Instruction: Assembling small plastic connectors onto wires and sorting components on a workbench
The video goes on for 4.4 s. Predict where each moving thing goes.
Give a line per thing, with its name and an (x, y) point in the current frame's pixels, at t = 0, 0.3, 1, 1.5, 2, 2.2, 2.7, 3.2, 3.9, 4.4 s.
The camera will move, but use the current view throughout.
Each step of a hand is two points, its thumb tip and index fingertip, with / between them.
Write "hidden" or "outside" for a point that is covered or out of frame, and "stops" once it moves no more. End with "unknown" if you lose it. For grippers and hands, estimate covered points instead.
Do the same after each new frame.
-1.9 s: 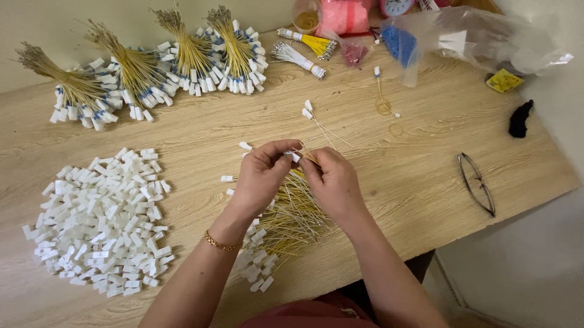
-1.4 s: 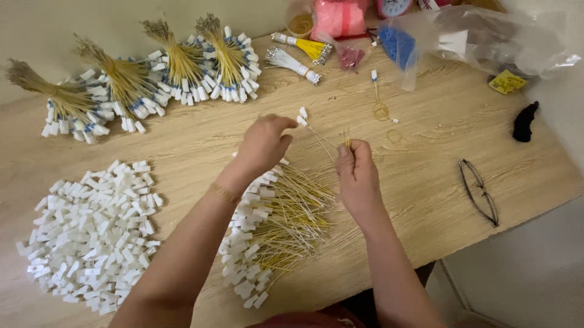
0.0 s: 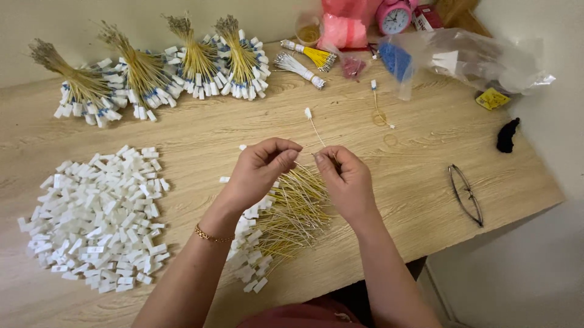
right hand: (319, 156)/(315, 160) (309, 161)/(307, 167) (305, 163)/(304, 170) (306, 159)/(305, 169) (305, 160)/(304, 168) (304, 161)/(304, 170) (306, 163)/(305, 172) (304, 162)/(305, 169) (303, 168)/(302, 174) (300, 168)/(302, 168)

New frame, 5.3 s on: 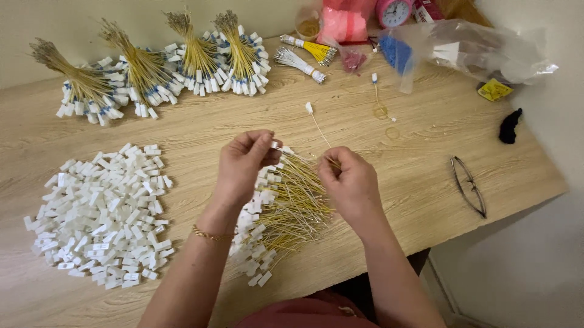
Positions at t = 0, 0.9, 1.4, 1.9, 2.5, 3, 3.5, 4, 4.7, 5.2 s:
white connector with wire leads: (275, 145) (279, 157) (287, 162) (285, 159) hidden hidden hidden hidden hidden hidden
white connector with wire leads: (309, 108) (309, 108) (309, 108) (309, 108) (311, 109) (301, 105) (284, 155) (275, 159) (279, 161) (283, 163)
thin yellow wires: (333, 163) (306, 167) (305, 168) (300, 161) hidden hidden (297, 156) (290, 164) stops
left hand: (266, 136)/(271, 135) (273, 145)/(280, 145) (281, 151)/(286, 150) (281, 150)/(284, 149) (307, 112)/(313, 102) (302, 108)/(304, 104) (276, 154)/(285, 146) (266, 158)/(277, 152) (271, 159)/(280, 153) (274, 160)/(283, 154)
right hand: (319, 167)/(320, 166) (304, 167)/(303, 168) (299, 165)/(301, 166) (295, 161)/(295, 161) (346, 148)/(348, 151) (341, 140)/(341, 136) (302, 160)/(299, 157) (296, 166)/(293, 166) stops

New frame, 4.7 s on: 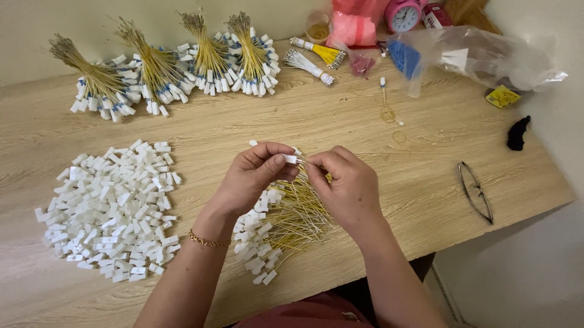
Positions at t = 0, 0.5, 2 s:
left hand: (282, 157)/(291, 152) (285, 158)/(293, 153) (267, 173)/(265, 157)
right hand: (310, 164)/(306, 166) (308, 165)/(304, 166) (274, 253)/(278, 194)

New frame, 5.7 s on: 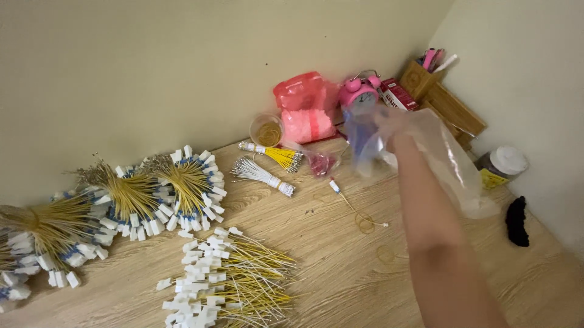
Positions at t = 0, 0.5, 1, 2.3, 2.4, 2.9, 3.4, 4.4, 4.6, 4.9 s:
pile of yellow and white wires with white connectors: (226, 282) (226, 282) (226, 282) (226, 282) (226, 282) (228, 292) (222, 270) (211, 311) stops
clear plastic bag of blue clips: (422, 153) (420, 157) (421, 178) (419, 232) stops
handful of small blue clips: hidden hidden (413, 168) (347, 323) (345, 324) outside stops
right hand: (380, 142)/(364, 119) (388, 134)/(391, 129) (411, 151)/(419, 162) (337, 324)/(339, 317) (340, 324)/(342, 315) outside outside outside outside outside

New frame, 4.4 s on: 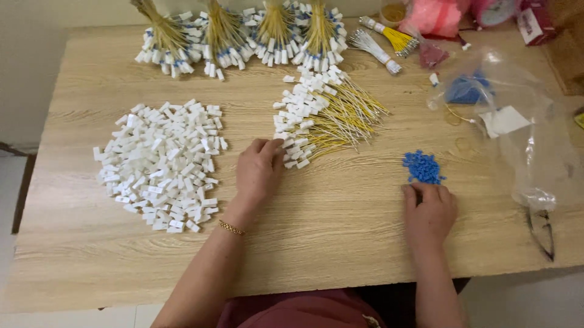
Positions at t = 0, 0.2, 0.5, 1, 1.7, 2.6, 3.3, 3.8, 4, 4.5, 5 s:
white connector with yellow and white wires: hidden hidden hidden (304, 164) (317, 180) (337, 189) (345, 199) (340, 207) (340, 209) (350, 206) (349, 207)
left hand: (282, 153)/(283, 141) (274, 158)/(273, 139) (285, 150)/(282, 137) (305, 167)/(302, 161) (316, 184)/(314, 175) (333, 193)/(338, 181) (341, 201)/(345, 189) (335, 204)/(342, 191) stops
right hand: (406, 186)/(416, 187) (411, 184)/(418, 187) (417, 194)/(419, 194) (395, 196)/(395, 189) (355, 192)/(352, 187) (351, 193)/(351, 188) (354, 195)/(351, 188) (352, 209)/(348, 193) (348, 212)/(345, 192) (353, 208)/(349, 192) (350, 211)/(348, 197)

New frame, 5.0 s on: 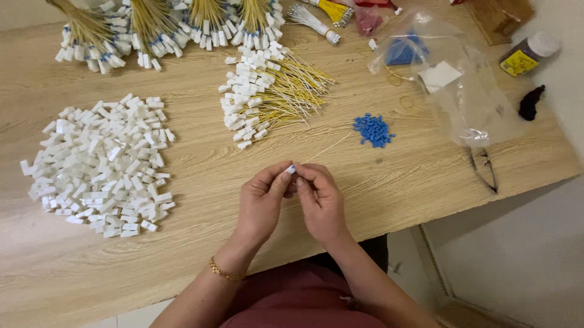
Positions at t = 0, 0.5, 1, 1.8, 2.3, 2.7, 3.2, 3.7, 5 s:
white connector with yellow and white wires: (291, 170) (267, 183) stops
white connector with yellow and white wires: hidden hidden (248, 146) (281, 149) (283, 148) (284, 144) (288, 139) (282, 152) (272, 187)
left hand: (287, 174)/(291, 163) (265, 174)/(262, 163) (250, 152)/(246, 145) (278, 154)/(282, 144) (278, 148)/(280, 139) (277, 145)/(279, 135) (284, 145)/(286, 135) (279, 152)/(280, 144) (244, 99)/(240, 91)
right hand: (300, 179)/(295, 166) (359, 140)/(367, 144) (342, 147)/(344, 148) (286, 149)/(283, 143) (293, 155)/(285, 139) (289, 151)/(286, 134) (293, 141)/(289, 140) (293, 153)/(287, 149) (366, 148)/(366, 134)

